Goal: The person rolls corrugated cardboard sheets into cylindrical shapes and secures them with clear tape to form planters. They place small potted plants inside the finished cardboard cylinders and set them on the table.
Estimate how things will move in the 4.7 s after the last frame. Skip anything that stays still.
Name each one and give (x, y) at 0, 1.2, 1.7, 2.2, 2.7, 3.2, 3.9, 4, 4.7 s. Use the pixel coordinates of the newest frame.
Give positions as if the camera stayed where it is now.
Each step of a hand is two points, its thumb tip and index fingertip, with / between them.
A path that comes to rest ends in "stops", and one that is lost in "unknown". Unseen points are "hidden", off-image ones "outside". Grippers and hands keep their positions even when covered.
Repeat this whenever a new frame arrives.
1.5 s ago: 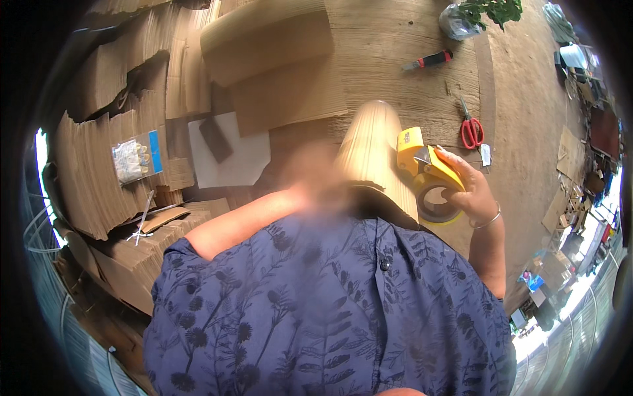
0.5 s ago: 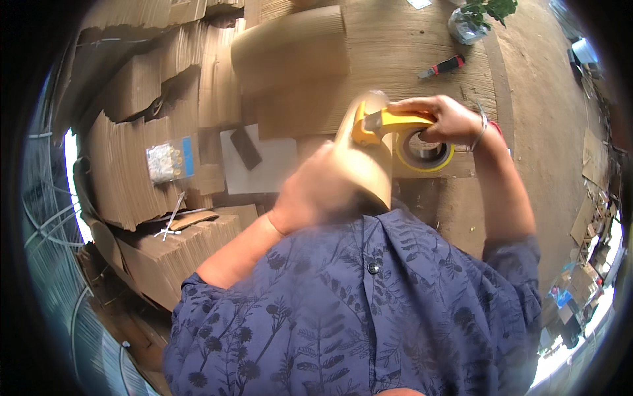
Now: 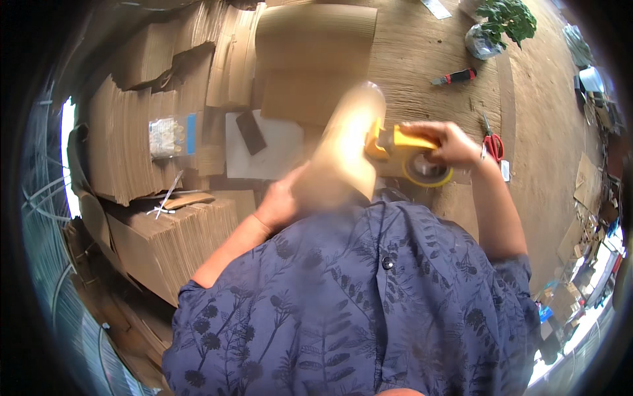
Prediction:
yellow tape dispenser: (413, 155) (434, 135) stops
rolled cardboard cylinder with plant inside: (346, 150) (336, 58) (335, 52) (332, 51) (321, 60) stops
left hand: (314, 191)/(311, 163) (311, 33)/(305, 32) (300, 14)/(299, 29) (292, 51)/(291, 47) (313, 82)/(291, 83) (304, 70)/(296, 73) (294, 67)/(301, 63) (292, 63)/(298, 60) (289, 51)/(286, 51)
right hand: (428, 159)/(402, 128) (432, 137)/(444, 125) (388, 78)/(375, 68) (367, 54)/(366, 48) (354, 59)/(358, 55) stops

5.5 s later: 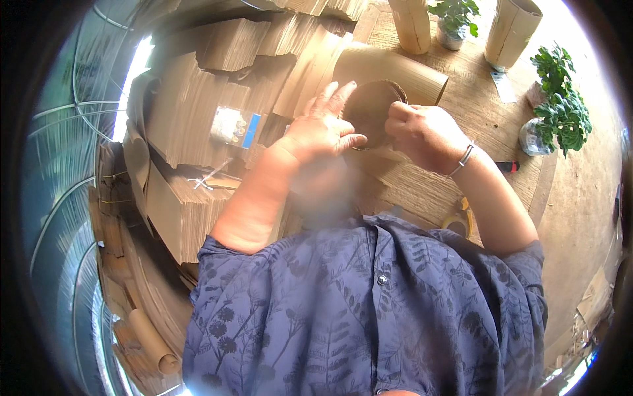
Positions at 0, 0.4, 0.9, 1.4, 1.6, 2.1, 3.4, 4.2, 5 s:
rolled cardboard cylinder with plant inside: (374, 127) (393, 104) (475, 35) (501, 37) (495, 35) (499, 34) (498, 36) (521, 54) (582, 291)
left hand: (360, 142)/(350, 138) (352, 129)/(351, 105) (312, 194)/(312, 186) (328, 211)/(329, 202) (328, 214)/(328, 205) (332, 216)/(333, 206) (339, 208)/(341, 206) (332, 223)/(335, 217) (359, 179)/(359, 180)
right hand: (397, 142)/(400, 138) (416, 113)/(418, 110) (480, 28)/(488, 33) (502, 23)/(505, 28) (500, 23)/(501, 24) (507, 41)/(509, 33) (478, 108)/(479, 103) (538, 36)/(539, 33) (595, 310)/(597, 321)

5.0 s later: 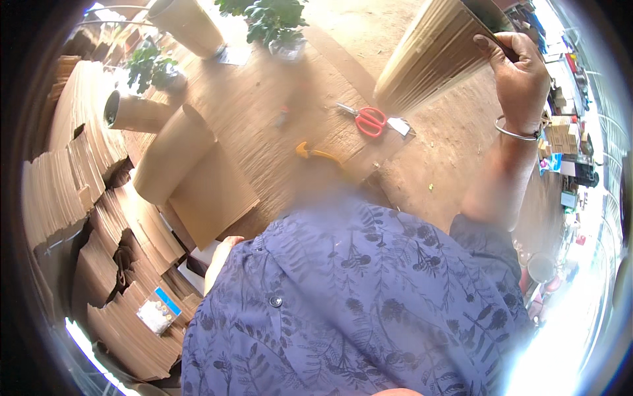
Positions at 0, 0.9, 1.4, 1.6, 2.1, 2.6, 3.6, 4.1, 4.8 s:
rolled cardboard cylinder with plant inside: (440, 54) (453, 107) (443, 113) (439, 111) (440, 102) (307, 123) (240, 217) (249, 208) (251, 200)
left hand: (240, 240)/(243, 238) (231, 242)/(233, 240) (231, 243)/(232, 240) (231, 238)/(231, 235) (235, 237)/(235, 233) (233, 216)/(231, 198) (224, 220)/(197, 196) (228, 217)/(221, 195) (230, 214)/(233, 195)
right hand: (475, 39)/(492, 39) (475, 108)/(485, 118) (459, 115)/(469, 122) (448, 116)/(459, 120) (454, 106)/(461, 109) (358, 153)/(361, 144) (227, 201)/(217, 199) (243, 193)/(241, 190) (255, 208)/(248, 203)

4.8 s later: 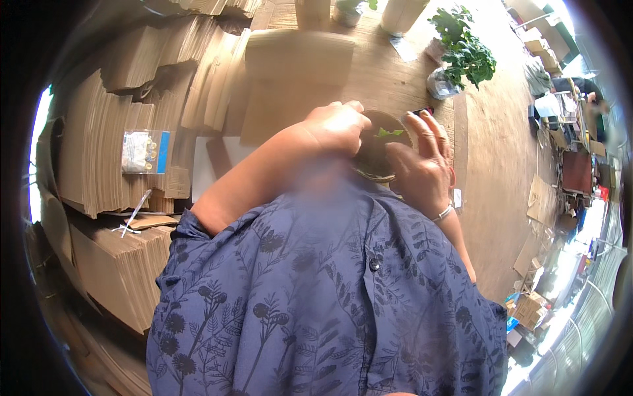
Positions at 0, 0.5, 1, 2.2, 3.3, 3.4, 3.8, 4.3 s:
rolled cardboard cylinder with plant inside: (381, 147) (375, 147) (378, 150) (357, 141) (352, 141) (358, 134) (377, 92) (400, 13)
left hand: (352, 139)/(361, 129) (350, 137)/(362, 128) (354, 139)/(368, 123) (333, 114)/(332, 100) (336, 146)/(324, 117) (338, 136)/(325, 108) (292, 132)/(287, 117) (287, 196)/(280, 185)
right hand: (394, 154)/(394, 146) (387, 147)/(385, 130) (388, 146)/(391, 143) (387, 137)/(391, 119) (388, 160)/(393, 148) (381, 177)/(387, 166) (388, 91)/(399, 95) (402, 3)/(400, 6)

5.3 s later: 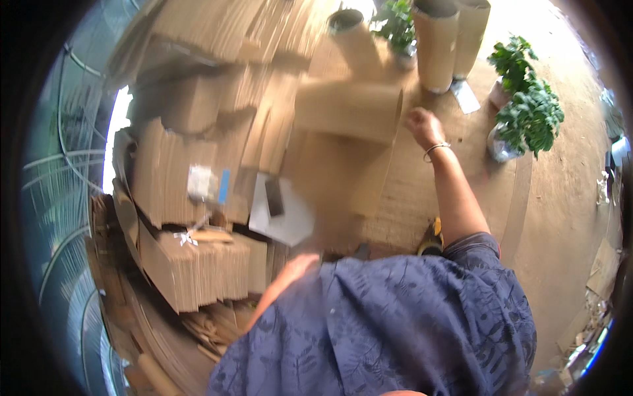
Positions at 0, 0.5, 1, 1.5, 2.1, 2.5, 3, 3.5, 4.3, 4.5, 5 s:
curled corrugated cardboard sheet: (343, 141) (343, 141) (348, 161) (357, 159) (353, 139) (352, 156) (352, 158) (350, 159) (365, 162) (361, 176) (356, 163)
leafy plant in plastic-wrapped pot: (399, 32) (399, 32) (399, 32) (399, 32) (406, 39) (411, 36) (397, 26) (400, 23) (406, 70) (407, 92) (345, 190)
left hand: (313, 268)/(317, 257) (320, 221)/(319, 212) (341, 191)/(337, 170) (340, 186)/(329, 154) (340, 189)/(324, 153) (340, 193)/(324, 161) (339, 193)/(327, 161) (337, 191)/(324, 165) (341, 170)/(335, 158) (345, 170)/(336, 158) (312, 221)/(310, 215)
right hand: (404, 121)/(408, 112) (380, 205)/(387, 209) (388, 229)/(389, 230) (416, 108)/(420, 107) (410, 65)/(424, 68) (407, 62)/(418, 64) (400, 49)/(421, 49) (405, 45)/(414, 47) (396, 12)/(399, 15) (408, 104)/(410, 109) (388, 200)/(404, 192)

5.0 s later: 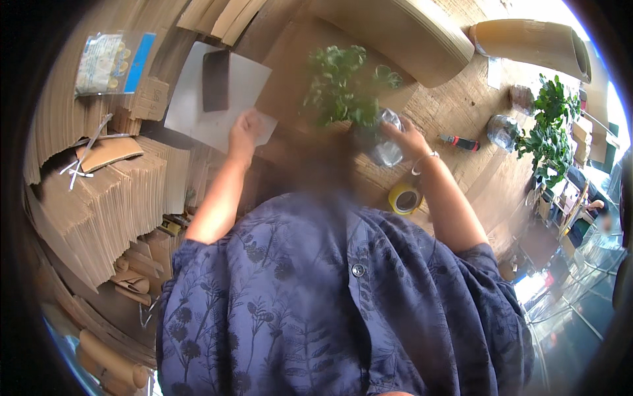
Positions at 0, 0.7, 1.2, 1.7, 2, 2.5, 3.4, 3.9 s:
curled corrugated cardboard sheet: (351, 61) (357, 72) (365, 70) (355, 68) (355, 62) (351, 65) (354, 56) (358, 49)
leafy plant in plastic-wrapped pot: (356, 104) (351, 117) (358, 124) (360, 128) (363, 128) (369, 130) (381, 127) (421, 112)
left hand: (264, 119)/(258, 108) (341, 142)/(342, 144) (350, 137)/(350, 132) (344, 140)/(344, 139) (345, 141)/(346, 142) (347, 133)/(351, 137) (311, 118)/(350, 88) (347, 83)/(379, 61)
right hand: (383, 126)/(393, 119) (380, 132)/(393, 116) (383, 134)/(393, 117) (375, 135)/(390, 120) (374, 131)/(389, 118) (368, 158)/(391, 120) (373, 156)/(390, 114) (389, 129)/(389, 90)

